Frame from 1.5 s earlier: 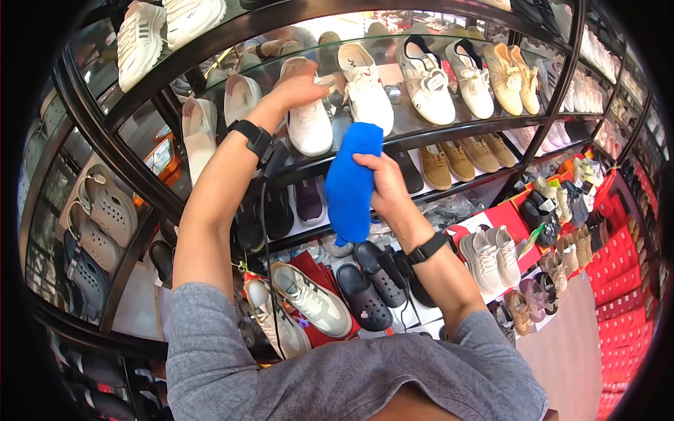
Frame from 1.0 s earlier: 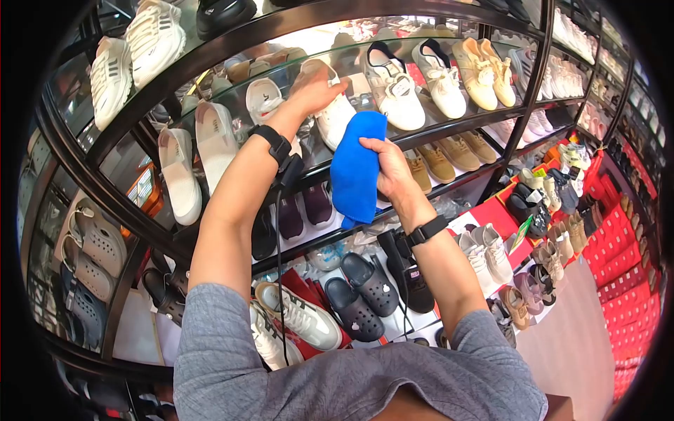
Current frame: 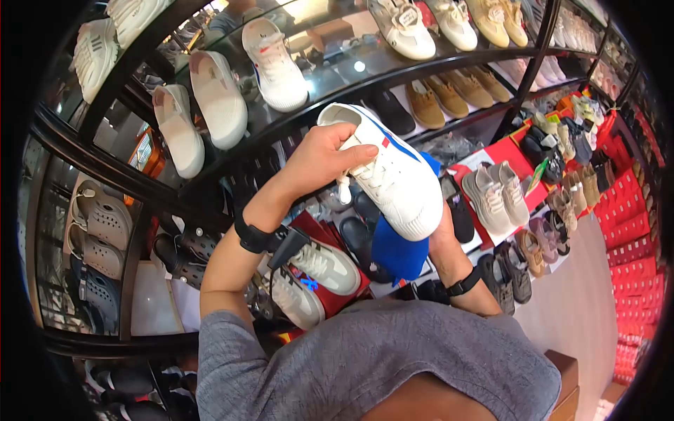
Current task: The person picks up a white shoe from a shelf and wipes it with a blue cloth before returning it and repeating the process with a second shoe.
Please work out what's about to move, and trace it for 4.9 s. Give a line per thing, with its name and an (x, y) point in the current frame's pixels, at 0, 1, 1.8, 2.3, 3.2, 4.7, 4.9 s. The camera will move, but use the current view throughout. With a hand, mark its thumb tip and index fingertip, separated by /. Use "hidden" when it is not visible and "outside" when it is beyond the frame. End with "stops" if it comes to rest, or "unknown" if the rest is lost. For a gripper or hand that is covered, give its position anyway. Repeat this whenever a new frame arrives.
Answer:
blue cloth: (400, 248) (327, 221) (350, 231) (361, 185) (348, 208) (380, 201) (429, 244)
white sneaker with blue stripe: (388, 171) (359, 242) (351, 203) (340, 211) (331, 175) (376, 241) (364, 227)
left hand: (370, 153)/(372, 147) (369, 249)/(366, 231) (359, 224)/(352, 206) (329, 206)/(345, 198) (294, 186)/(326, 170) (350, 224)/(362, 218) (351, 210)/(357, 208)
right hand: (420, 184)/(405, 172) (352, 229)/(322, 209) (356, 238)/(333, 222) (377, 202)/(361, 176) (365, 225)/(354, 200) (384, 216)/(370, 204) (427, 222)/(411, 205)

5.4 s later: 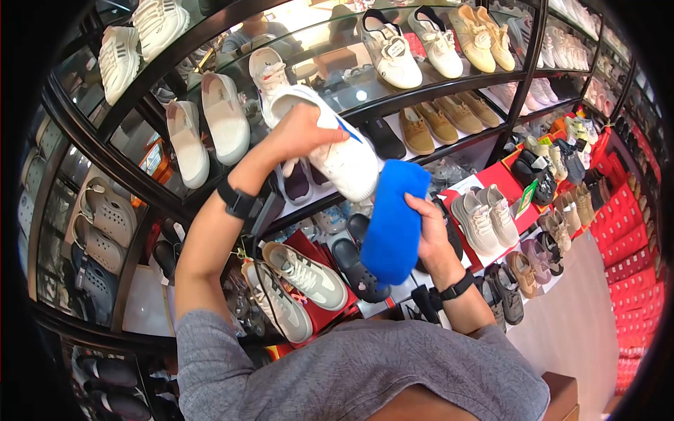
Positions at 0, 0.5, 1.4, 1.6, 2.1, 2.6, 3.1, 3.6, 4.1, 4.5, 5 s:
blue cloth: (394, 223) (372, 138) (422, 268) (434, 322) (404, 326) (406, 328) (387, 338) (351, 321) (360, 310) (360, 292) (362, 310)
white sneaker with blue stripe: (332, 145) (333, 72) stops
left hand: (343, 137)/(332, 135) (349, 57)/(327, 56) (384, 163)/(387, 142) (404, 276)/(410, 265) (389, 327)/(391, 308) (380, 341)/(387, 321) (369, 329)/(374, 332) (344, 312)/(352, 296) (362, 304)/(358, 290) (369, 302)/(365, 280) (361, 306)/(367, 291)
right hand: (405, 197)/(393, 185) (381, 106)/(377, 101) (424, 243)/(414, 240) (432, 304)/(423, 306) (393, 312)/(389, 315) (412, 301)/(396, 310) (391, 313)/(386, 312) (348, 303)/(352, 295) (373, 307)/(385, 295) (349, 320)/(377, 290) (349, 320)/(376, 280)

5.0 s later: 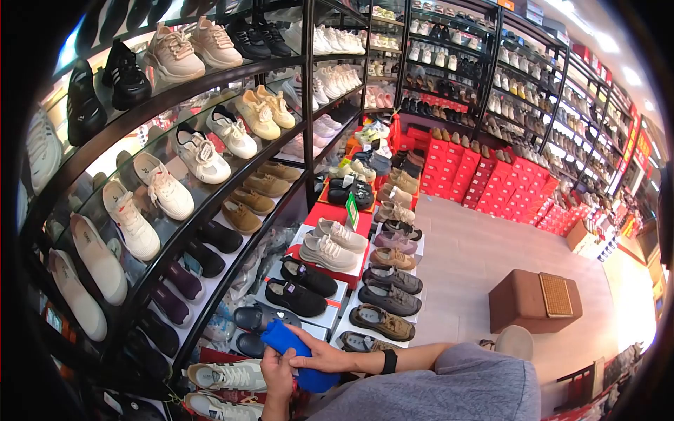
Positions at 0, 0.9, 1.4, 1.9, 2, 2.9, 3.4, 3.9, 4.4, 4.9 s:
blue cloth: (295, 352) (306, 369) (274, 366) (239, 307) (242, 283) (255, 186) (240, 176) (237, 176) (259, 202) (288, 262)
white sneaker with navy collar: (201, 155) (201, 155) (201, 155) (201, 155) (201, 155) (201, 155) (204, 161) (200, 163) (227, 155) (236, 240)
left hand: (292, 349)/(286, 337) (287, 349)/(280, 334) (259, 340)/(257, 328) (203, 287)/(199, 278) (163, 268)/(163, 263) (195, 125)/(185, 125) (208, 132)/(194, 121) (205, 141)/(194, 144) (232, 154)/(226, 151) (250, 245)/(247, 240)
right hand: (292, 361)/(285, 325) (287, 351)/(281, 343) (262, 350)/(255, 344) (221, 295)/(211, 293) (228, 271)/(218, 270) (255, 156)/(246, 165) (242, 154)/(236, 159) (238, 154)/(232, 160) (266, 178)/(253, 183) (285, 243)/(283, 245)

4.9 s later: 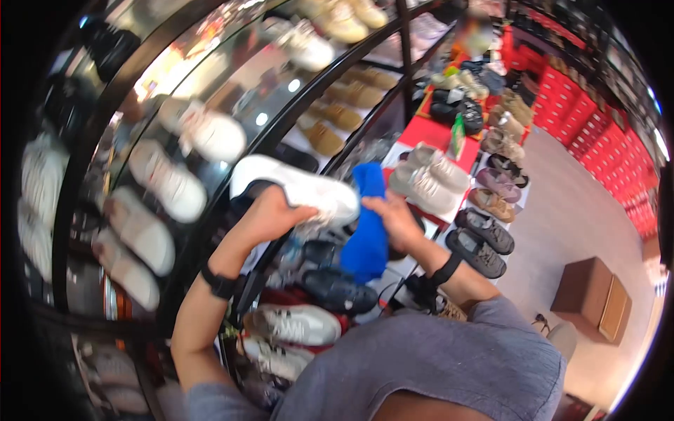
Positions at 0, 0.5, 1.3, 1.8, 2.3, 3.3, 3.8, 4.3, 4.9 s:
blue cloth: (366, 225) (275, 257) (343, 236) (365, 196) (356, 258) (343, 279) (317, 287) (311, 283) (349, 323)
white sneaker with navy collar: (299, 192) (311, 216) (334, 262) (340, 241) (316, 221) (301, 217) (299, 211) (270, 200) (268, 216)
left hand: (314, 211)/(312, 199) (346, 276)/(338, 256) (301, 246)/(342, 239) (292, 246)/(329, 229) (270, 230)/(298, 208) (253, 233)/(282, 205) (257, 232)/(281, 208) (232, 229)/(243, 203) (230, 237)/(242, 209)
right hand: (366, 200)/(364, 199) (287, 261)/(259, 236) (351, 251)/(346, 223) (369, 210)/(370, 177) (347, 253)/(352, 217) (332, 268)/(333, 230) (329, 299)/(313, 269) (323, 297)/(312, 269) (313, 288)/(298, 303)

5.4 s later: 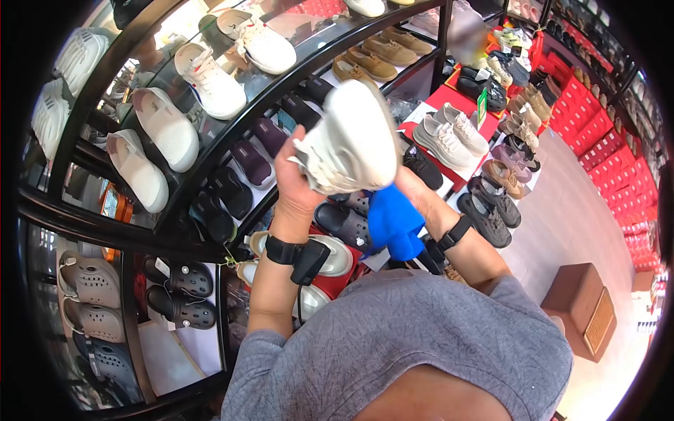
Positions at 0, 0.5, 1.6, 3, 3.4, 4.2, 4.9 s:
blue cloth: (395, 219) (452, 171) (371, 58) (381, 32) (383, 32) (453, 160) (444, 191)
white sneaker with navy collar: (350, 142) (361, 151) (311, 12) stops
white sneaker with navy collar: (365, 6) (365, 6) (365, 6) outside outside (412, 66) (380, 152)
left hand: (294, 129)/(334, 118) (308, 115)/(331, 116) outside outside outside (408, 67)/(405, 62) (387, 156)/(389, 152)
right hand: (370, 159)/(355, 165) (450, 130)/(419, 126) (372, 23)/(352, 36) (387, 4)/(381, 9) (389, 5)/(384, 8) (463, 124)/(444, 126) (442, 160)/(447, 149)

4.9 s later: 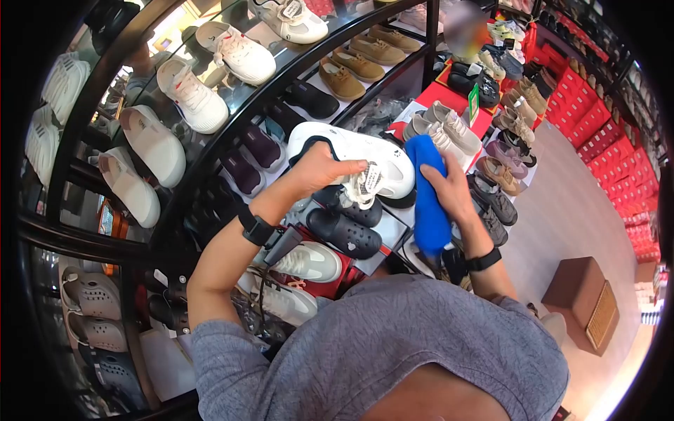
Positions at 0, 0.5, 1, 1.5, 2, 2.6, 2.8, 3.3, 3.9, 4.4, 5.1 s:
blue cloth: (430, 196) (339, 153) (415, 155) (390, 140) (388, 185) (389, 144) (368, 181) (370, 219) (358, 231) (391, 217) (464, 172)
white sneaker with navy collar: (356, 162) (365, 176) (355, 160) (351, 172) (353, 134) (350, 141) (337, 125) (317, 117) (308, 108) (312, 115) (369, 140)
left hand: (365, 166)/(368, 160) (391, 189)/(384, 164) (361, 154)/(365, 154) (342, 158)/(356, 156) (314, 146)/(338, 132) (313, 146)/(337, 130) (300, 142)/(320, 123) (286, 132)/(300, 112) (273, 131)/(283, 109) (278, 140)/(296, 115) (344, 108)/(360, 111)
right hand: (427, 165)/(432, 152) (352, 162)/(339, 143) (414, 146)/(421, 121) (394, 149)/(393, 122) (383, 164)/(395, 136) (385, 123)/(396, 95) (359, 167)/(364, 133) (358, 210)/(352, 180) (343, 211)/(339, 191) (374, 182)/(353, 194) (471, 137)/(440, 130)

